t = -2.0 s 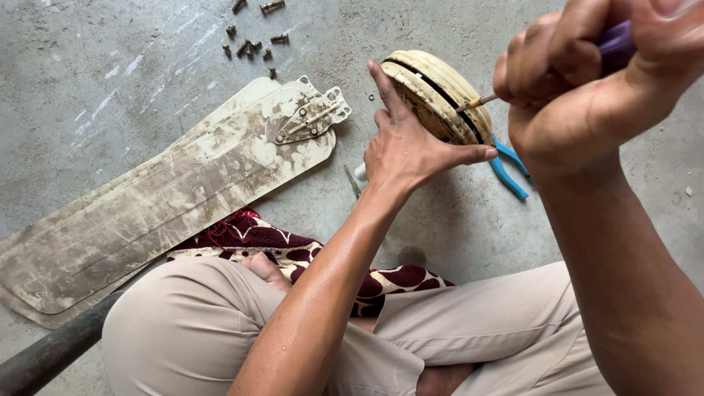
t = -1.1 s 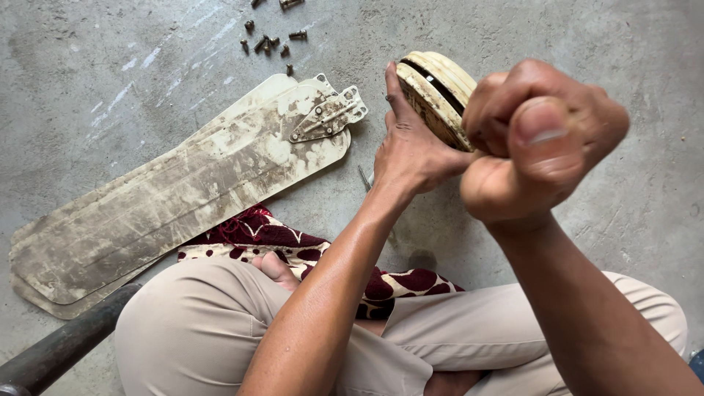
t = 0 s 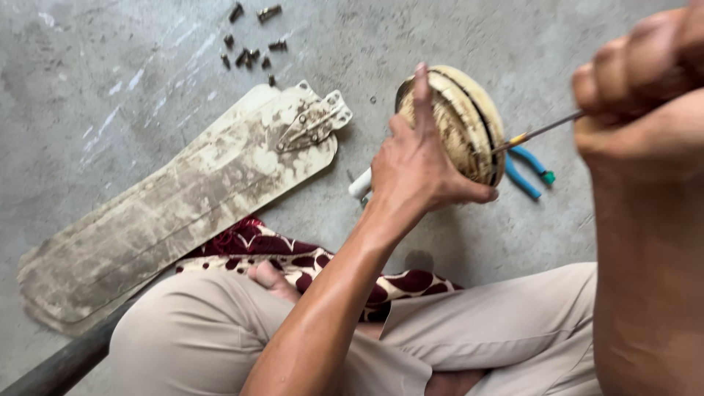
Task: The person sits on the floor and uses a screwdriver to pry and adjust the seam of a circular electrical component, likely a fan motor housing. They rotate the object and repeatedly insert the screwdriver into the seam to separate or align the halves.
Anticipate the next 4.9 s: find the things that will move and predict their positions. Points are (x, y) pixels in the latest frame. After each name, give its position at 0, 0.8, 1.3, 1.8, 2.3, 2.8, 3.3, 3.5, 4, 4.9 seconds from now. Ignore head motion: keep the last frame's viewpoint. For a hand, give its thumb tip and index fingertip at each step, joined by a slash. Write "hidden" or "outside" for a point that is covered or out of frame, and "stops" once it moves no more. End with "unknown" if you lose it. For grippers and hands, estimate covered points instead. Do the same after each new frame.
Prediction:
round cream fan motor housing: (456, 125) (438, 115) (439, 116) (452, 117) (441, 111) (447, 98) (428, 103) (408, 100) (429, 108) (460, 111)
purple-handled screwdriver: (583, 114) (522, 154) (521, 186) (619, 157) (638, 174) (611, 135) (566, 128) (569, 189) (489, 249) (638, 98)
left hand: (484, 198)/(405, 71) (467, 179)/(377, 61) (465, 184)/(381, 66) (478, 176)/(384, 61) (479, 163)/(364, 67) (476, 154)/(370, 43) (461, 154)/(364, 45) (446, 158)/(350, 55) (452, 161)/(360, 57) (481, 174)/(409, 46)
right hand: (690, 41)/(682, 96) (653, 173)/(605, 219) (571, 202)/(529, 238) outside outside outside outside/(653, 167) (572, 181)/(547, 213) (513, 241)/(509, 242) outside/(703, 114)

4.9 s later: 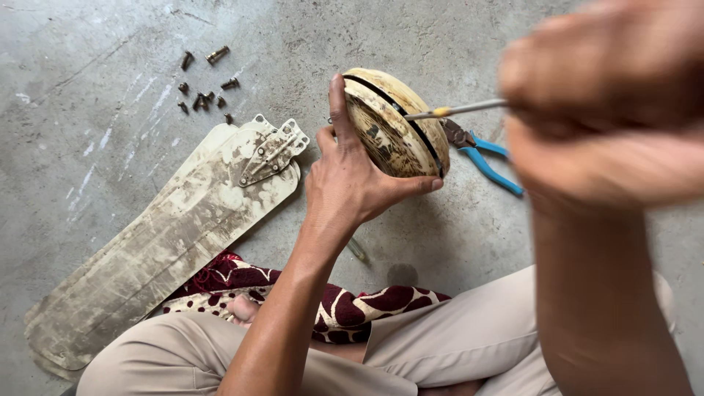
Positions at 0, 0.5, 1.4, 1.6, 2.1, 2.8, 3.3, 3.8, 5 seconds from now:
round cream fan motor housing: (394, 125) (389, 124) (376, 125) (374, 125) (378, 128) (370, 125) (366, 125) (366, 113) (376, 124)
purple-handled screwdriver: (517, 102) (480, 161) (452, 205) stops
blue-handled pliers: (475, 148) (475, 148) (475, 148) (464, 160) (435, 245) (330, 308) (383, 216) (375, 219) (449, 176)
left hand: (433, 184)/(327, 74) (424, 175)/(318, 73) (411, 176)/(311, 74) (409, 177)/(311, 73) (410, 178)/(320, 67) (410, 176)/(314, 64) (406, 177)/(311, 65) (410, 173)/(317, 63) (409, 175)/(322, 64)
right hand: (665, 10)/(593, 108) (456, 154)/(467, 182) (463, 188)/(471, 155) (477, 198)/(486, 147) (473, 217)/(487, 199) (442, 239)/(459, 201) (454, 218)/(483, 176) (438, 228)/(461, 184) (458, 218)/(483, 184)

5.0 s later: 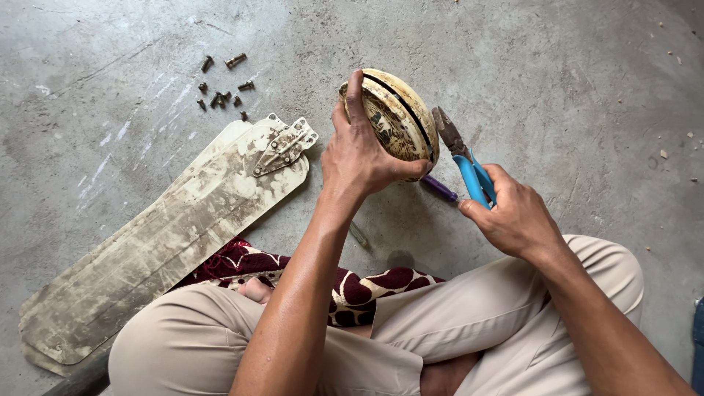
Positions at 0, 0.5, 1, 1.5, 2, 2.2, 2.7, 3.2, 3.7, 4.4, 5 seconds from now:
round cream fan motor housing: (396, 121) (395, 122) (395, 123) (397, 119) (399, 116) (409, 119) (410, 135) stops
purple-handled screwdriver: (449, 195) (449, 195) (449, 195) (449, 195) (449, 195) (449, 195) (449, 195) (449, 195) (448, 164) (580, 108) (540, 135)
blue-handled pliers: (463, 158) (465, 161) (474, 139) (466, 137) stops
left hand: (421, 167)/(354, 70) (421, 166)/(353, 72) (415, 171)/(347, 78) (421, 165)/(349, 74) (413, 155)/(355, 83) (393, 153)/(358, 97) (415, 168)/(388, 125) (416, 169)/(382, 120) stops
right hand: (463, 204)/(480, 177) (463, 200)/(474, 181) (473, 167)/(491, 145) (459, 168)/(480, 145) (431, 139)/(439, 100) (441, 134)/(439, 99) (437, 146)/(430, 113) (440, 151)/(440, 118) (451, 171)/(453, 171) (562, 114)/(565, 103) (547, 154)/(569, 144)

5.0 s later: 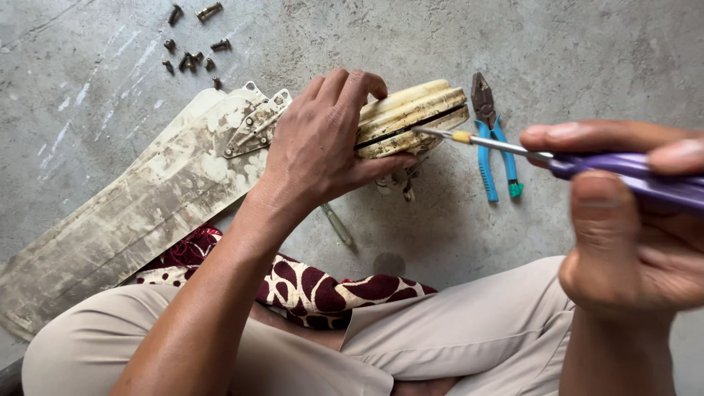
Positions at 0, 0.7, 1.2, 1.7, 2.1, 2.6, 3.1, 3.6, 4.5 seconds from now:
round cream fan motor housing: (407, 120) (406, 119) (406, 113) (407, 110) (419, 114) (412, 135) (409, 112) (411, 107) (400, 97)
purple-handled screwdriver: (561, 163) (549, 140) (563, 208) (552, 162) (608, 98) (613, 58) (612, 153) (592, 167) (555, 87)
left hand: (415, 166)/(375, 94) (417, 175)/(380, 99) (418, 160)/(386, 83) (374, 90)/(381, 86) (391, 100)/(393, 89) (387, 124)/(386, 107) (372, 93)/(377, 92) (368, 89)/(380, 84) (381, 101)/(370, 74)
right hand: (573, 186)/(615, 174) (553, 143)/(591, 138) (654, 255)/(561, 232) outside/(603, 195) outside/(671, 118) outside/(648, 98) outside outside/(633, 212) outside/(616, 109)

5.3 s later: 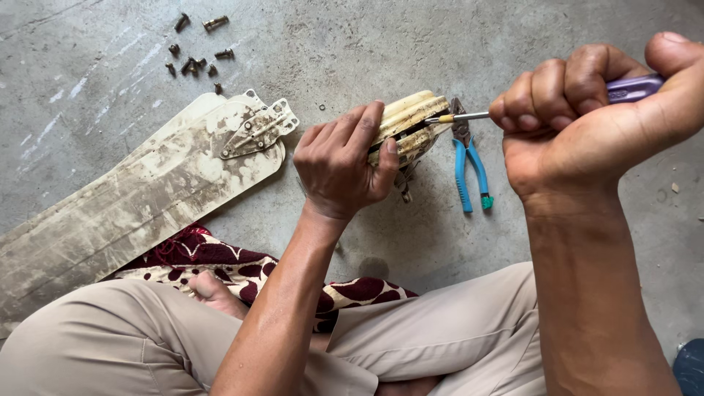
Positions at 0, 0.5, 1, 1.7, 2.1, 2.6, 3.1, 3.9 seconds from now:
round cream fan motor housing: (405, 129) (401, 120) (417, 136) (415, 136) (420, 129) (437, 141) (440, 142) (434, 152)
purple-handled screwdriver: (550, 105) (532, 53) (610, 130) (516, 191) (512, 149) (548, 184) (579, 184) (559, 197)
left hand: (389, 132)/(379, 101) (385, 131)/(372, 93) (433, 148)/(395, 106) (448, 164)/(409, 99) (447, 163)/(407, 122) (441, 194)/(442, 149) (445, 175)/(458, 147) (434, 183)/(446, 156)
right hand: (692, 57)/(606, 129) outside/(596, 61) outside/(676, 167) (642, 200)/(551, 230) (604, 124)/(543, 180) (627, 188)/(573, 221) (678, 175)/(604, 213) (638, 176)/(585, 215)

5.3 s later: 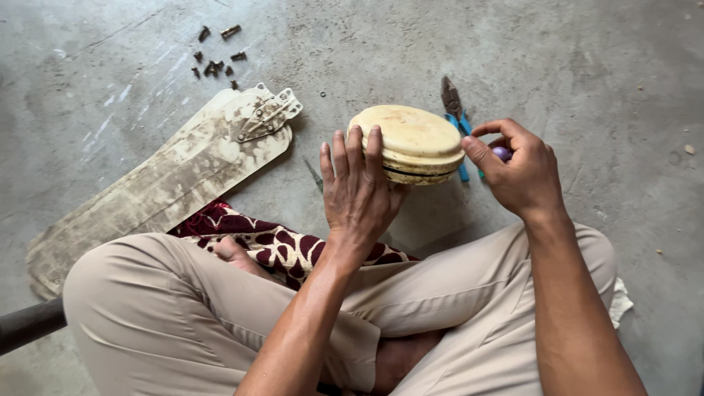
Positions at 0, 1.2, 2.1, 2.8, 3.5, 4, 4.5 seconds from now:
round cream fan motor housing: (407, 144) (353, 97) (372, 105) (367, 102) (375, 104) (378, 105) (380, 117)
purple-handled screwdriver: (500, 154) (433, 122) (434, 133) (420, 128) (435, 126) stops
left hand: (411, 177)/(371, 128) (368, 128)/(349, 85) (400, 165)/(343, 59) (389, 170)/(340, 58) (398, 169)/(349, 53) (398, 168)/(353, 56) (398, 191)/(372, 79)
right hand: (461, 142)/(475, 137) (398, 115)/(402, 95) (397, 134)/(400, 113) (382, 124)/(392, 99) (397, 126)/(407, 102) (401, 134)/(409, 116) (403, 129)/(413, 118)

